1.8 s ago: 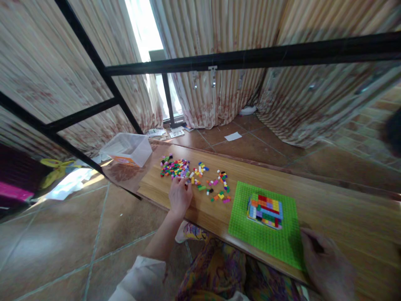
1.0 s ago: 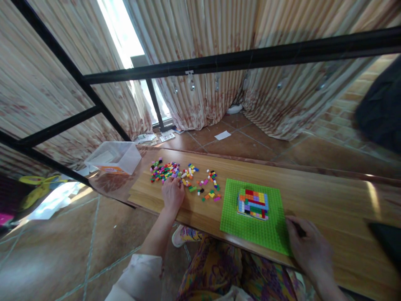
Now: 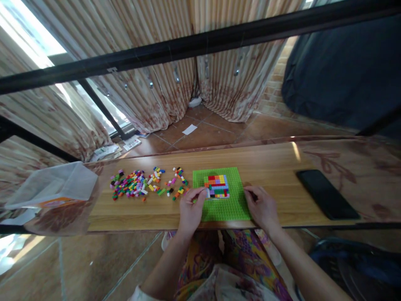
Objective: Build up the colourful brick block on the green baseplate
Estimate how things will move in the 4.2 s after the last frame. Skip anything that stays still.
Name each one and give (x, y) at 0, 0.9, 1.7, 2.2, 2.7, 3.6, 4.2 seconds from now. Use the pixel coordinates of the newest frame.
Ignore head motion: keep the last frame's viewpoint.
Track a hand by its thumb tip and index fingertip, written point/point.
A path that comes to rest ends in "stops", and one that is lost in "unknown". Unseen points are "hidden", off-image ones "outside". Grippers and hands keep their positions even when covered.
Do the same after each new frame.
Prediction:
left hand: (205, 193)/(208, 191) (206, 190)/(208, 187) (206, 187)/(207, 186) (205, 188)/(206, 188) (172, 203)/(172, 198) (180, 197)/(183, 195) (188, 193)/(191, 193)

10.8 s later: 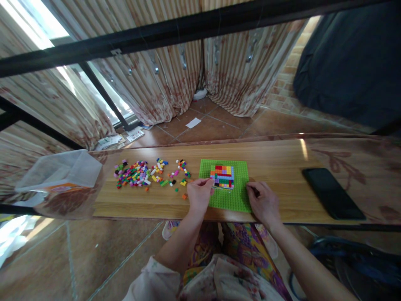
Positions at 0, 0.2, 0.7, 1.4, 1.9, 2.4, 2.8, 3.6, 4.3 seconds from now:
magenta brick: (177, 172) (177, 172) (177, 172) (193, 176) (209, 180) (216, 179) stops
left hand: (214, 179)/(214, 180) (213, 180)/(214, 181) (169, 179)/(171, 178) (191, 176)/(195, 175) (210, 181)/(208, 177) (213, 184)/(217, 177) (214, 183)/(217, 176) (215, 183)/(218, 179) (212, 184)/(215, 177)

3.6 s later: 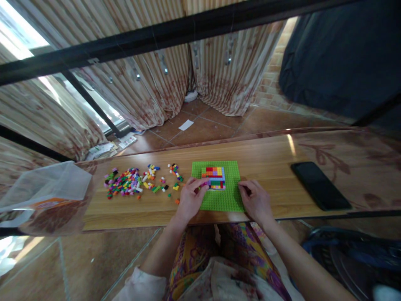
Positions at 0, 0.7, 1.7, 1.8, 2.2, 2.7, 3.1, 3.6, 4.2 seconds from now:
dark green brick: (176, 185) (176, 185) (176, 185) (176, 185) (176, 185) (176, 185) (176, 185) (187, 193) (210, 208)
small yellow brick: (177, 188) (177, 188) (177, 188) (177, 188) (177, 188) (177, 188) (182, 192) (191, 199) (206, 210)
small yellow brick: (174, 187) (174, 187) (174, 187) (174, 187) (174, 187) (174, 187) (180, 191) (189, 198) (205, 210)
left hand: (207, 186)/(210, 182) (204, 187)/(207, 179) (204, 186)/(203, 179) (206, 189)/(206, 184) (206, 203)/(208, 193) (154, 198)/(155, 190) (174, 194)/(174, 188) (177, 191)/(179, 186) (211, 215)/(211, 205)
right hand: (240, 186)/(237, 186) (240, 186)/(237, 187) (240, 187)/(237, 187) (240, 187)/(238, 187) (239, 189)/(238, 187) (240, 190)/(239, 188) (240, 189)/(240, 188) (239, 188)/(239, 187) (214, 212)/(209, 208)

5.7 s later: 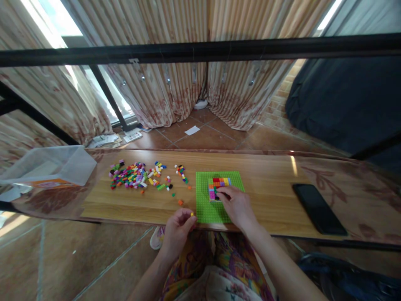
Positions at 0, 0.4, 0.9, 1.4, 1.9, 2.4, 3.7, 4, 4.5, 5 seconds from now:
small yellow brick: (192, 215) (192, 215) (196, 216) (207, 221) (215, 224) (226, 212) (220, 192) stops
small yellow brick: hidden hidden hidden (205, 222) (212, 226) (210, 227) (200, 225) (199, 226) (203, 224) (212, 222)
left hand: (198, 217)/(194, 217) (197, 217)/(194, 217) (201, 219)/(199, 216) (209, 223)/(204, 210) (214, 229)/(210, 212) (215, 229)/(212, 217) (205, 225)/(204, 221) (204, 226)/(204, 222) (208, 225)/(206, 221) (216, 225)/(212, 214)
right hand: (219, 193)/(215, 192) (219, 192)/(215, 194) (220, 198)/(214, 196) (213, 223)/(206, 219) (215, 227)/(212, 226) (229, 216)/(224, 213) (222, 192)/(220, 192) (222, 191)/(220, 192) (222, 191)/(219, 191) (215, 226)/(210, 222)

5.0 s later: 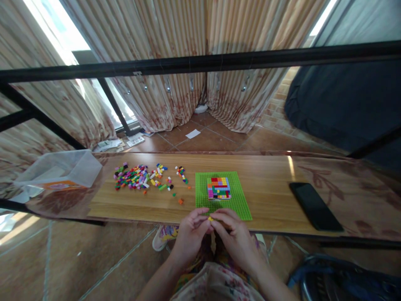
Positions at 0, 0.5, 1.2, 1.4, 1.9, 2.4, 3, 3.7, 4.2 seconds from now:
small yellow brick: (210, 219) (212, 220) (218, 194) stops
orange brick: (181, 201) (181, 201) (181, 201) (181, 201) (181, 201) (181, 201) (181, 201) (179, 202) (197, 214)
left hand: (213, 221)/(211, 212) (214, 219)/(214, 209) (214, 218)/(215, 199) (214, 218)/(215, 200) (212, 220)/(213, 203) (212, 215)/(214, 196) (210, 211)/(214, 196) (180, 205)/(179, 202) (199, 218)/(201, 215)
right hand: (212, 222)/(208, 219) (214, 225)/(207, 218) (216, 195)/(219, 193) (216, 196)/(219, 193) (218, 197)/(217, 195) (217, 196)/(216, 194) (221, 202)/(216, 195) (217, 222)/(213, 217) (210, 225)/(205, 219)

